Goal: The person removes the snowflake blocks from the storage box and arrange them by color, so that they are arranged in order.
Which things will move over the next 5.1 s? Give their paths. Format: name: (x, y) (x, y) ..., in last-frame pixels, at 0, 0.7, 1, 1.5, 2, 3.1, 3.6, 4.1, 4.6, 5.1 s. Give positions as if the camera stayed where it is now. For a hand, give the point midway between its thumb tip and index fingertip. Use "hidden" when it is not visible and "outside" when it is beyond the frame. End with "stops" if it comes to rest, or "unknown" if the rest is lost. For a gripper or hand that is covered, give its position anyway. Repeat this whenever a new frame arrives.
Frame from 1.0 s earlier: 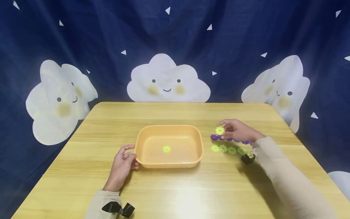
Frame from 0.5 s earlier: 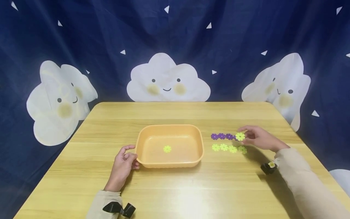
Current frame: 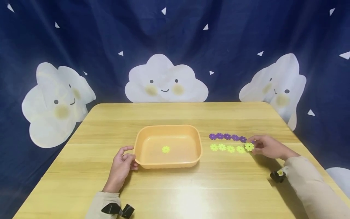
yellow snowflake block: (166, 149) (166, 149) (166, 149) (166, 149) (166, 149) (166, 149) (166, 149) (163, 147) (169, 138) (190, 132)
right hand: (249, 148) (249, 148) (249, 145) (236, 137) (209, 132) (172, 143) (163, 151) (165, 148) (168, 139) (189, 134)

